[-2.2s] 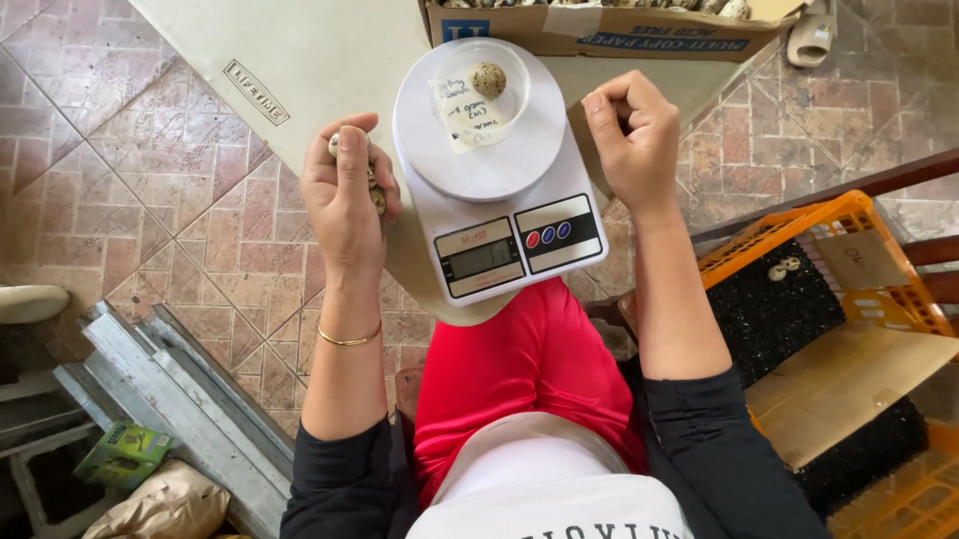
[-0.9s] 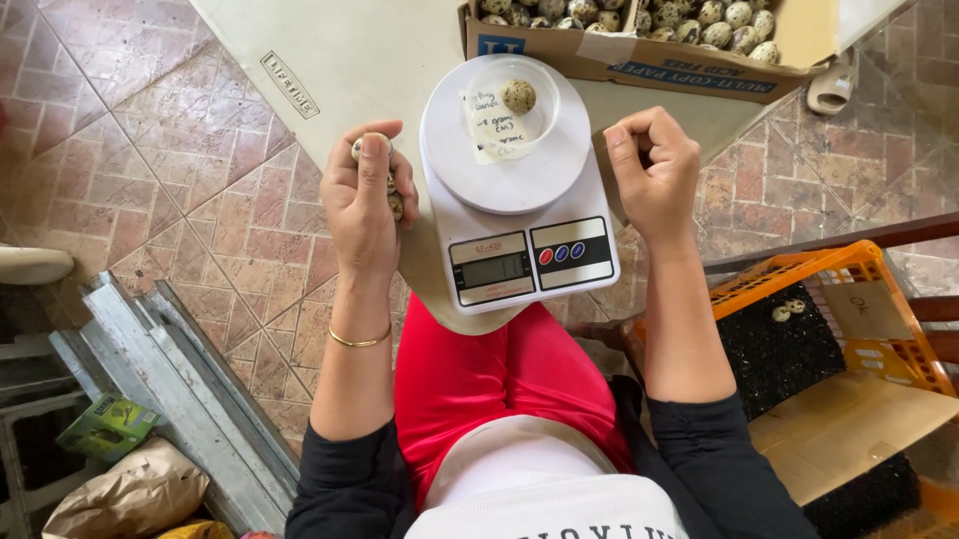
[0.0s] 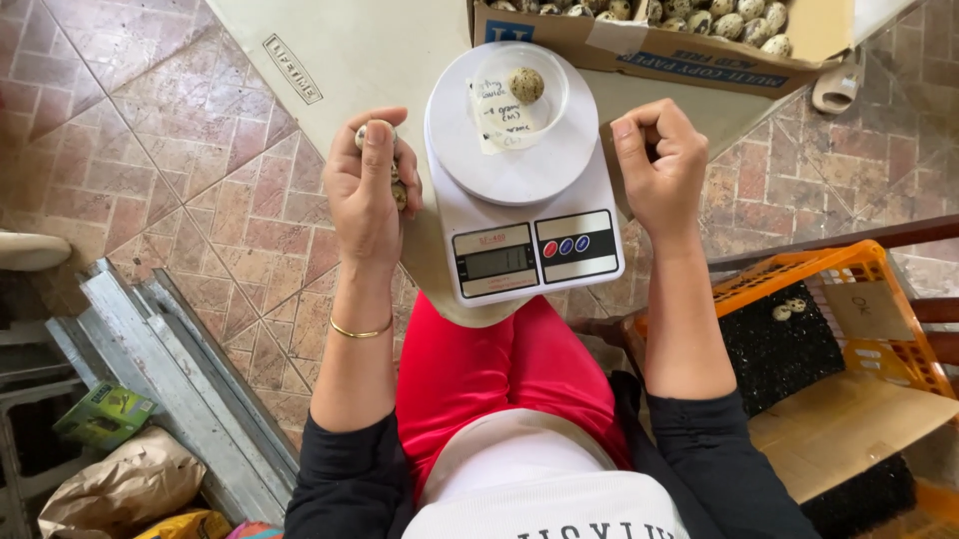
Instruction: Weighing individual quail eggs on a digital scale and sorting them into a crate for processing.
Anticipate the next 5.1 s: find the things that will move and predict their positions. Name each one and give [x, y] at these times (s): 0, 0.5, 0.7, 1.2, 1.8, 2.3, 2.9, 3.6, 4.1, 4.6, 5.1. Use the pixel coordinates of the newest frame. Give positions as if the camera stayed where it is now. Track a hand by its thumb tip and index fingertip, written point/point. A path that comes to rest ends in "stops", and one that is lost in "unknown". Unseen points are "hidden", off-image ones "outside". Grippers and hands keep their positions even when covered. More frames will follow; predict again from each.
tan finely speckled quail egg: [526, 85] [526, 85] [526, 85] [526, 85] [526, 85] [526, 85] [526, 85] [526, 90] [511, 98] hidden hidden
right hand: [623, 117]/[617, 136] [623, 119]/[619, 137] [625, 118]/[618, 137] [625, 118]/[618, 137] [621, 120]/[617, 138] [623, 120]/[617, 139] [624, 122]/[617, 141] [516, 98]/[542, 86] [501, 104]/[523, 87] unknown

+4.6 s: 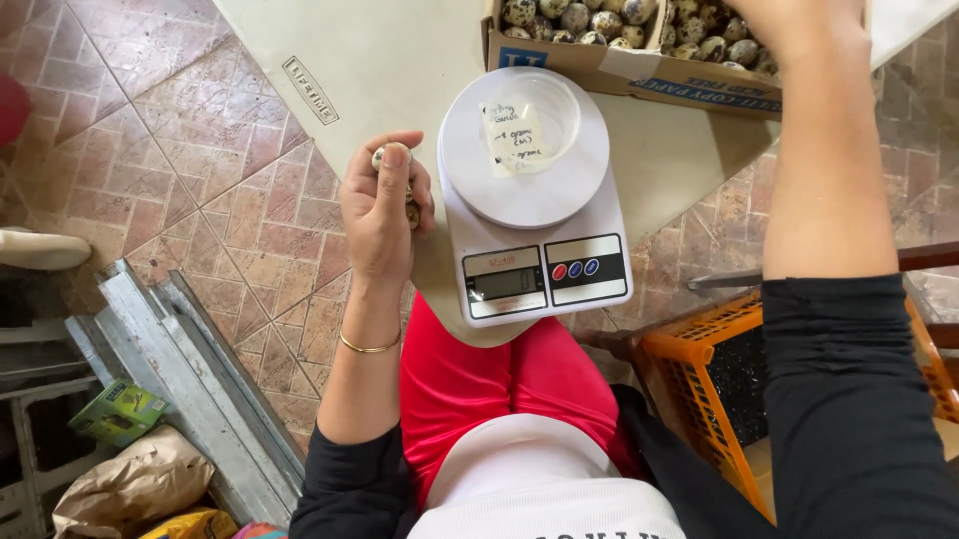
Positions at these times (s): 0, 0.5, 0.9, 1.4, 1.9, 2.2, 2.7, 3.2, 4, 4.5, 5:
cream quail egg with dark blotches: hidden hidden hidden hidden hidden hidden hidden hidden hidden [561, 372] [584, 118]
handful of speckled quail eggs: [403, 189] [403, 188] [403, 188] [401, 188] [401, 188] [401, 188] [401, 188] [401, 188] [408, 212] [533, 374] [466, 350]
left hand: [389, 148]/[413, 136] [391, 147]/[416, 139] [391, 145]/[417, 139] [389, 147]/[415, 139] [389, 147]/[415, 140] [389, 147]/[415, 141] [389, 147]/[415, 141] [387, 147]/[414, 141] [393, 187]/[429, 179] [586, 395]/[563, 390] [480, 338]/[505, 322]

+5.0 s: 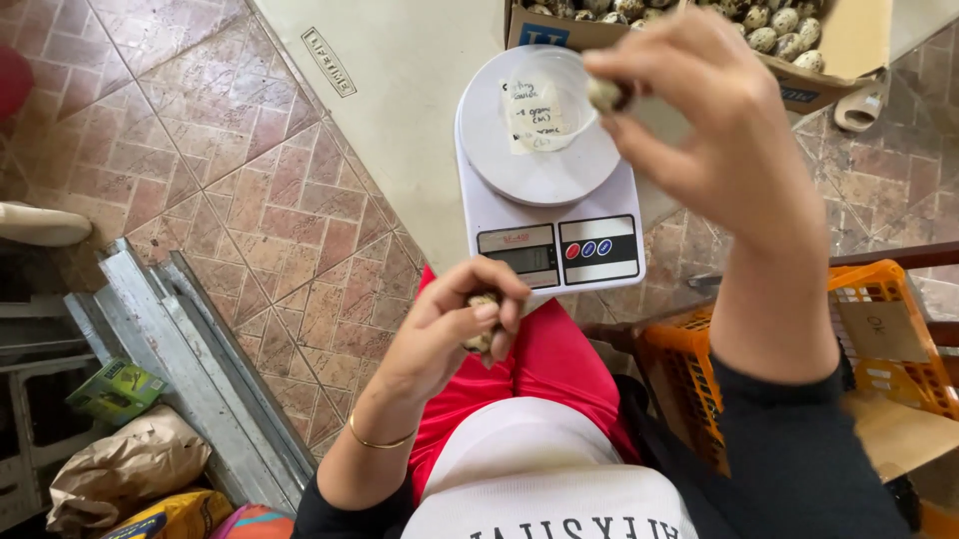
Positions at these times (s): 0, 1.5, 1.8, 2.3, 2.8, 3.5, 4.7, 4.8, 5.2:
cream quail egg with dark blotches: [608, 93] [547, 87] stops
handful of speckled quail eggs: [481, 322] [390, 137] [391, 138] [393, 139] [376, 113] [400, 139] [400, 122] stops
left hand: [496, 310]/[520, 296] [365, 103]/[389, 91] [365, 104]/[396, 96] [369, 103]/[394, 97] [386, 105]/[381, 78] [368, 99]/[406, 97] [394, 101]/[404, 80] [392, 99]/[407, 84] [389, 100]/[412, 90]
right hand: [602, 114]/[594, 66] [651, 79]/[641, 91] stops

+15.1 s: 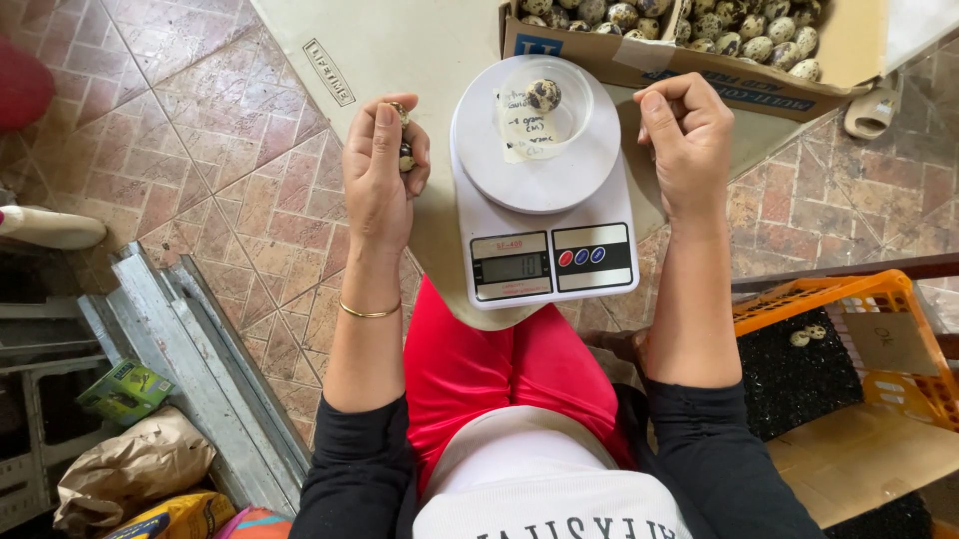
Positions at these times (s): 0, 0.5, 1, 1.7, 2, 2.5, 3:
right hand: [647, 91]/[638, 102] [647, 91]/[638, 101] [646, 92]/[637, 102] [647, 93]/[637, 102] [645, 93]/[636, 104] [613, 71]/[610, 78] [549, 114]/[563, 99]

